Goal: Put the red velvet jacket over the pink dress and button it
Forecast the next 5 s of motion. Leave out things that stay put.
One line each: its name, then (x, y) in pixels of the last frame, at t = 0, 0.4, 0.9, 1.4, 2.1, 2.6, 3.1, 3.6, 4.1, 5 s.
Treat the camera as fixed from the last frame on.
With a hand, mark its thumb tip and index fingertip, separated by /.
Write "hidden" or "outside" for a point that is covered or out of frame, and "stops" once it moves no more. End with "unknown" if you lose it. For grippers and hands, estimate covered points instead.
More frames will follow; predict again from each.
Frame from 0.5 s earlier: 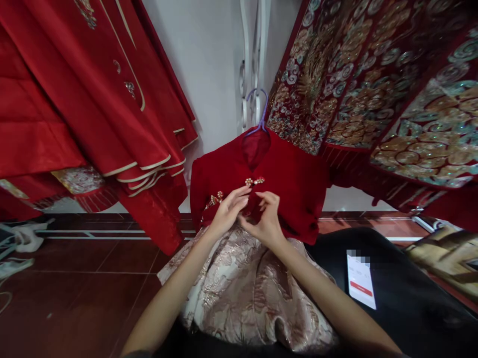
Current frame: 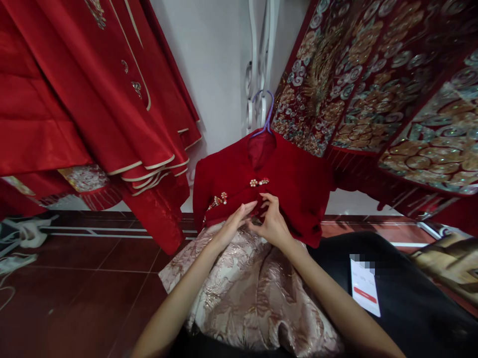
left hand: (243, 204)/(257, 202) (246, 207)/(256, 203) (224, 208)/(220, 200) (229, 210)/(226, 201) (228, 204)/(229, 199) (228, 203)/(229, 199) (225, 221)/(224, 214) (227, 215)/(225, 216) (259, 255)/(264, 243) (242, 228)/(241, 222)
right hand: (253, 219)/(261, 196) (258, 223)/(260, 209) (250, 229)/(248, 222) (241, 213)/(237, 208) (233, 200)/(227, 198) (235, 201)/(230, 200) (257, 213)/(256, 212) (261, 224)/(266, 223) (258, 222)/(261, 220) (249, 220)/(248, 217)

